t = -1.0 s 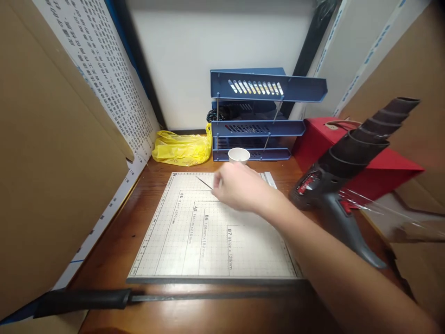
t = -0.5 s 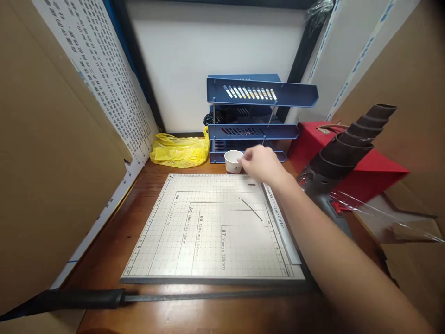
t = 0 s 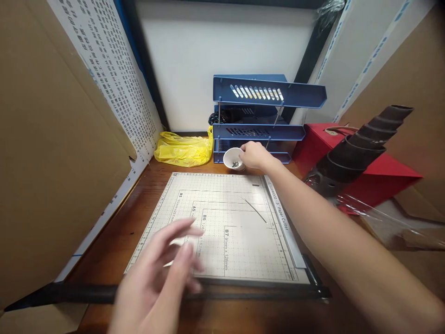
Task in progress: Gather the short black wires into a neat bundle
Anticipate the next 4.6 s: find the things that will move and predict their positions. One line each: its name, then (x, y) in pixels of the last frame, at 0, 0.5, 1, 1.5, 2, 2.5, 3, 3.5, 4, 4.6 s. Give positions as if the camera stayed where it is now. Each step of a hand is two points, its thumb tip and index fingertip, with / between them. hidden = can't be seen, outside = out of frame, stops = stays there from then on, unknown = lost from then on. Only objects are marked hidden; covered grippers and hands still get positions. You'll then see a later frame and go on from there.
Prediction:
white paper cup: (234, 160) (237, 196) (242, 197) (239, 157) (237, 164) stops
bundle of short black wires: (235, 164) (236, 213) (235, 226) (241, 221) (242, 226) (241, 229) (245, 237) (244, 244) stops
left hand: (194, 237)/(187, 212) (233, 220)/(223, 230) (238, 222)/(235, 238) (241, 228)/(236, 243) (244, 233)/(235, 249) (245, 238)/(234, 247) (250, 246)/(237, 257) (256, 274)/(235, 256) (245, 245)/(238, 250) (241, 241)/(236, 245)
right hand: (238, 155)/(241, 155) (258, 210)/(248, 192) (269, 221)/(255, 199) (250, 158)/(251, 154) (247, 158)/(255, 154) unknown

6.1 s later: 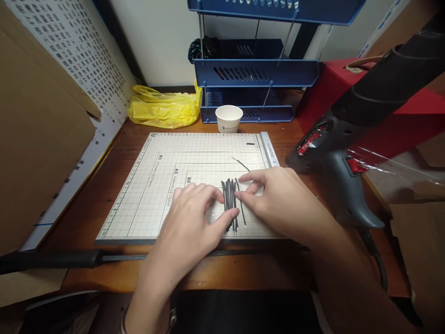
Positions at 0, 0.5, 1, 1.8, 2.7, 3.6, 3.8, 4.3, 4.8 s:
left hand: (234, 210)/(221, 208) (236, 211)/(221, 208) (236, 210)/(220, 208) (234, 206)/(220, 209) (236, 208)/(220, 207) (241, 217)/(220, 207) (238, 212)/(220, 208) (239, 208)/(220, 207) (238, 208)/(220, 208)
right hand: (243, 192)/(238, 180) (242, 186)/(235, 181) (242, 188)/(235, 183) (236, 188)/(232, 180) (238, 188)/(230, 181) (237, 187)/(228, 183) (238, 185)/(229, 183) (261, 171)/(255, 169) (267, 185)/(264, 191)

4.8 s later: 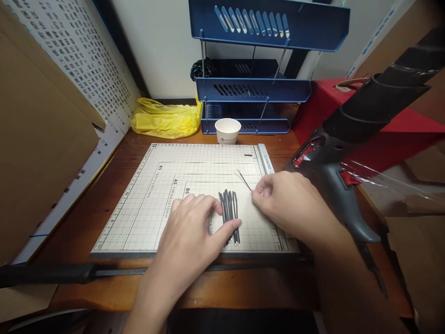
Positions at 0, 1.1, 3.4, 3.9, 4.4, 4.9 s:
bundle of short black wires: (229, 216) hidden (186, 187) stops
single short black wire: (246, 183) hidden (249, 200) (230, 197) (232, 197) (239, 194)
small black heat-shrink sleeve: (248, 155) hidden hidden (251, 187) stops
left hand: (236, 220)/(218, 219) (263, 185)/(258, 188) (246, 202)/(247, 200) (226, 199)/(228, 201) (225, 204)/(243, 189) (223, 205)/(243, 193)
right hand: (264, 196)/(262, 203) (276, 170)/(267, 168) (286, 199)/(283, 206) (254, 190)/(253, 192) (249, 191)/(244, 194) (252, 191)/(245, 193)

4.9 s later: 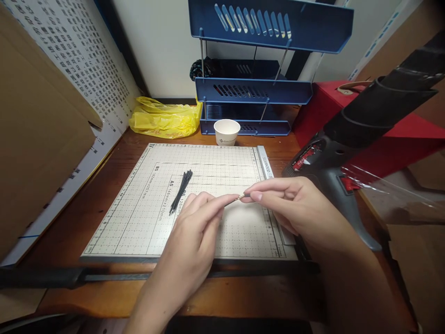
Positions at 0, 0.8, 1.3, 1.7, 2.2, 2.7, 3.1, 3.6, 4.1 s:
single short black wire: (236, 199) (234, 207) (235, 207) (234, 209) (234, 213) (220, 221) (218, 222) (222, 217) (234, 216)
small black heat-shrink sleeve: (246, 195) (241, 204) (241, 206) (239, 208) (238, 211) (239, 214) (239, 218) (240, 212) (249, 217)
left hand: (219, 209)/(240, 197) (228, 211)/(239, 206) (228, 214)/(239, 209) (231, 216)/(241, 208) (227, 218)/(238, 213) (232, 221)/(240, 221) (235, 221)/(243, 220) (235, 221)/(239, 214) (233, 238)/(232, 210)
right hand: (249, 195)/(242, 197) (240, 201)/(240, 211) (237, 201)/(239, 220) (239, 211)/(239, 212) (240, 214)/(240, 221) (240, 218)/(241, 223) (240, 218)/(241, 224) (243, 215)/(242, 220) (253, 217)/(250, 221)

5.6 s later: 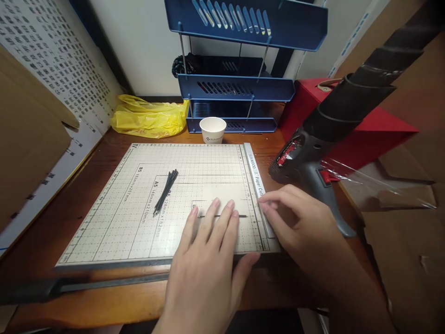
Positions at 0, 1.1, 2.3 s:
single short black wire: (223, 216) (240, 214) (241, 214)
small black heat-shrink sleeve: (243, 216) (259, 215) hidden
left hand: (252, 247)/(243, 212) (271, 254)/(249, 209) (264, 250)/(251, 212)
right hand: (267, 206)/(261, 208) (267, 204)/(263, 198) (264, 210)/(261, 185)

